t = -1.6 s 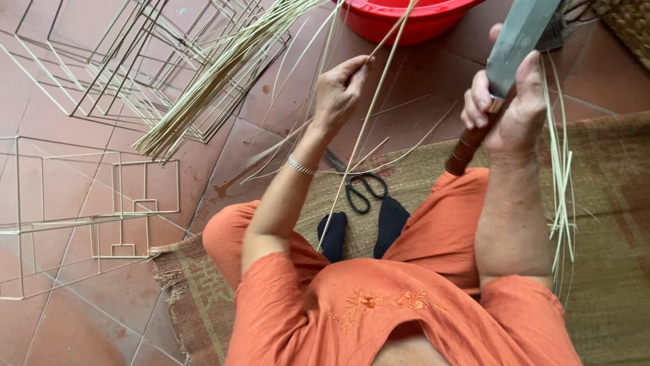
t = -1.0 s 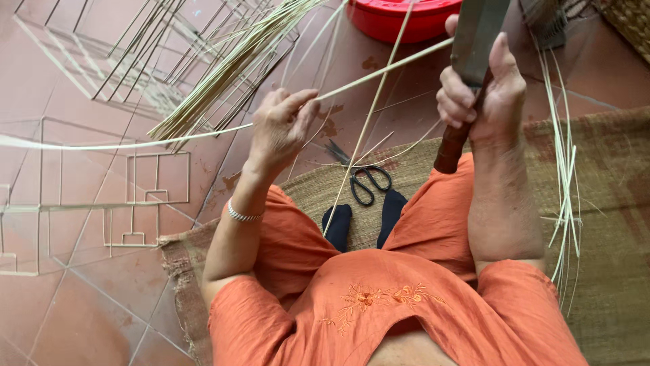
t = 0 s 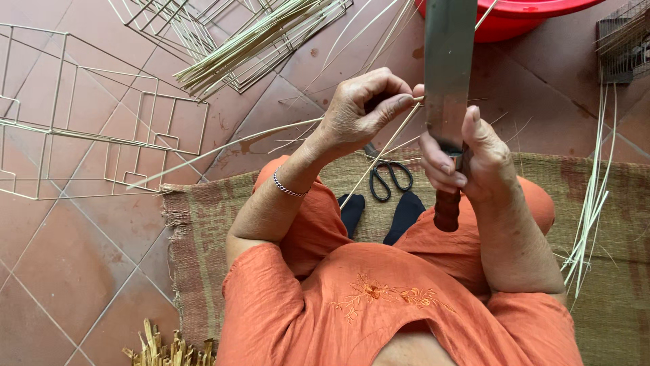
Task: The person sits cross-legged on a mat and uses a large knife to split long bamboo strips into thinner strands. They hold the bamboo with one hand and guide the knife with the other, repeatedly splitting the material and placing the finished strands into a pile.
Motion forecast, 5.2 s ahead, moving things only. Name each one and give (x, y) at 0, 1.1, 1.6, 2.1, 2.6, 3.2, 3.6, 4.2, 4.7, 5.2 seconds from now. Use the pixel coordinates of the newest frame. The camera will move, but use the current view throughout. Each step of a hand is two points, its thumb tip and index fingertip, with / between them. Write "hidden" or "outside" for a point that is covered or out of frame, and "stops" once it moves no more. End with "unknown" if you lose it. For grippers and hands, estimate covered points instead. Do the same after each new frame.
large knife with wooden handle: (448, 91) (446, 97) (440, 94) (457, 99) (450, 96) (445, 89) (445, 96) (438, 92) (415, 76) (423, 85)
long thin bamboo strip: (295, 125) (282, 130) (280, 138) (289, 139) (303, 144) (301, 141) (293, 140) (298, 148) (320, 128) (309, 146)
left hand: (410, 101)/(411, 96) (413, 104)/(410, 105) (414, 105)/(413, 104) (415, 106)/(401, 113) (416, 107)/(404, 115) (415, 101)/(409, 108) (413, 107)/(400, 113) (414, 104)/(403, 111) (422, 101)/(387, 107) (394, 102)/(397, 110)
right hand: (481, 106)/(418, 90) (474, 102)/(420, 101) (468, 100)/(419, 107) (486, 89)/(423, 98) (478, 93)/(424, 102) (472, 90)/(424, 104) (473, 89)/(420, 104) (461, 92)/(420, 112) (440, 97)/(405, 110) (447, 87)/(419, 100)

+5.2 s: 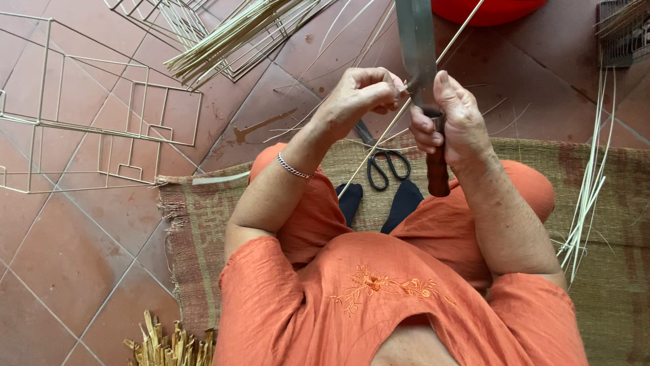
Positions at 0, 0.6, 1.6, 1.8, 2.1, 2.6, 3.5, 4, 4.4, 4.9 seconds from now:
large knife with wooden handle: (421, 71) (440, 70) (519, 59) (485, 60) (552, 53) (559, 51) (465, 67) (466, 78) (462, 80) (461, 82)
long thin bamboo strip: (305, 137) (301, 132) (338, 25) outside (406, 41) (405, 41) (286, 85) (278, 92) stops
left hand: (392, 90)/(395, 98) (369, 97)/(370, 108) unknown
right hand: (447, 73)/(417, 87) (467, 64)/(416, 80) (556, 50)/(482, 65) (518, 61)/(450, 77) (594, 44)/(532, 38) (605, 43)/(535, 37) (498, 91)/(440, 73) (494, 98)/(434, 78) (494, 98)/(433, 82) (490, 98)/(428, 84)

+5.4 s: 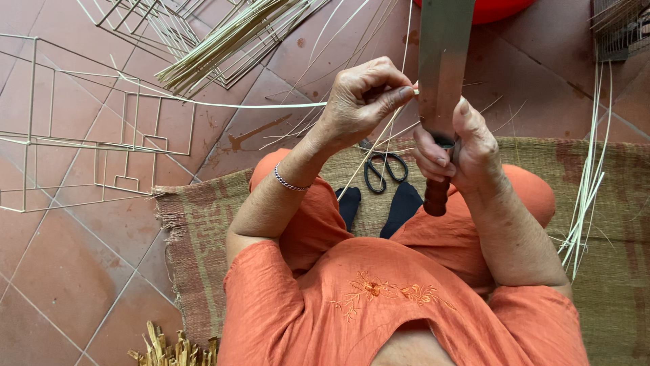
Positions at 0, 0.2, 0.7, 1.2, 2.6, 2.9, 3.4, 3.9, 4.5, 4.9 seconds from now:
large knife with wooden handle: (442, 83) (441, 81) (473, 75) (463, 71) (466, 70) (460, 71) (451, 75) (481, 72) (450, 72) (441, 72)
long thin bamboo strip: (269, 106) (269, 112) (286, 104) (287, 108) (300, 119) (300, 124) (303, 120) (340, 112) (391, 103) (408, 97)
left hand: (412, 94)/(411, 92) (412, 96)/(411, 94) (403, 96)/(406, 86) (409, 100)/(411, 94) (407, 107)/(411, 102) (411, 109)/(417, 102) (408, 105)/(411, 101) stops
right hand: (468, 102)/(417, 90) (467, 102)/(418, 93) (495, 93)/(431, 77) (489, 92)/(419, 91) (487, 99)/(419, 96) (481, 101)/(417, 103) (479, 95)/(415, 95) (500, 93)/(433, 87) (475, 96)/(414, 100) (479, 89)/(425, 103)

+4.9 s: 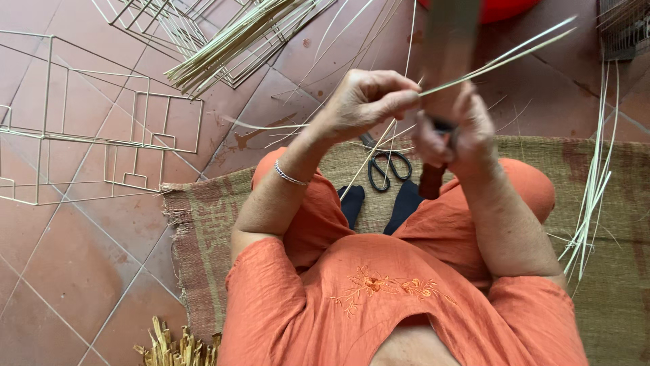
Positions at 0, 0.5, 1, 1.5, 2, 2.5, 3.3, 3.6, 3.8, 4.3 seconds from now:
large knife with wooden handle: (445, 71) (443, 73) outside outside (406, 65) outside (475, 19) (529, 5) (636, 16) outside
long thin bamboo strip: (411, 97) (450, 92) (567, 26) (477, 44) (412, 58) (424, 72) (445, 56) (446, 58) (467, 52) (361, 18)
left hand: (409, 101)/(415, 99) (410, 104)/(415, 102) (360, 55)/(368, 44) (372, 45)/(397, 55) (370, 93)/(390, 97) (355, 134)/(366, 137) (443, 69)/(443, 67) (435, 66)/(442, 73) (413, 79)/(420, 87) (291, 74)/(299, 75)
right hand: (483, 88)/(428, 103) (475, 89)/(411, 97) outside/(593, 68) (627, 2)/outside (406, 86)/(416, 50) (484, 26)/outside (471, 44)/(497, 20) (523, 30)/(566, 9) (588, 25)/(633, 8) outside

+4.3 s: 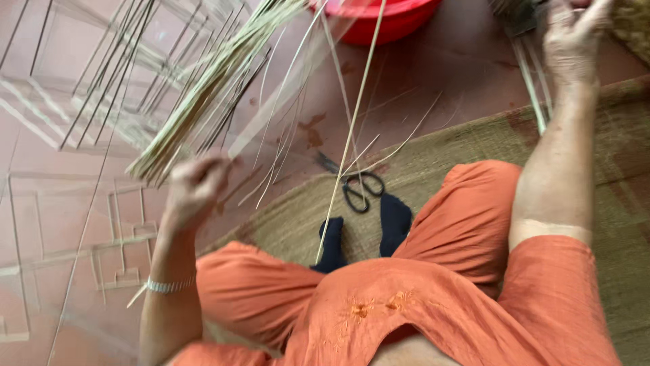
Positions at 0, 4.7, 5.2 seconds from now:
large knife with wooden handle: (554, 10) (483, 142) (480, 141)
small bunch of split bamboo strands: (287, 97) (230, 47) (312, 63)
left hand: (229, 162)/(238, 159) outside (312, 87)/(304, 84)
right hand: (564, 14)/outside (486, 150)/(501, 138) (480, 150)/(491, 140)

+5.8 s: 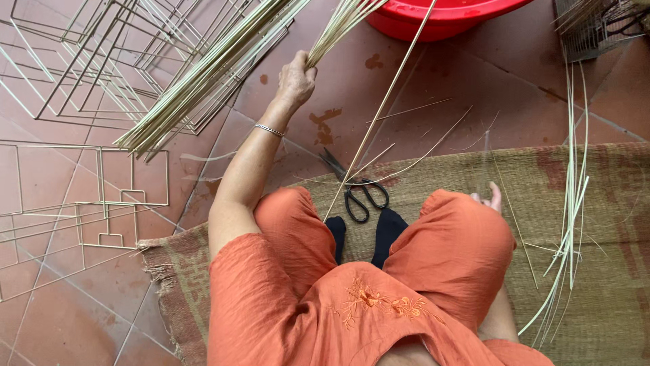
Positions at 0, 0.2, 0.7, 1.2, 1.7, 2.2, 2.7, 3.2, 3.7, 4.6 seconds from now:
large knife with wooden handle: (487, 178) (494, 171) (495, 162) (490, 152) (540, 120) (498, 109) (470, 124) (426, 139) (358, 153) (346, 176)
long thin bamboo strip: (388, 91) (388, 91) (388, 91) (388, 91) (371, 106) (253, 157) (223, 192) (243, 193) (220, 228) (203, 243)
left hand: (313, 67)/(309, 57) (319, 66)/(312, 45) (314, 10)/(316, 18) unknown
right hand: (483, 190)/(493, 181) (487, 184)/(493, 175) (486, 179)/(493, 170) (490, 165)/(484, 153) (528, 142)/(541, 117) (547, 113)/(490, 108) (523, 107)/(460, 145) (467, 134)/(413, 138) (385, 159)/(335, 131) (375, 182)/(318, 175)

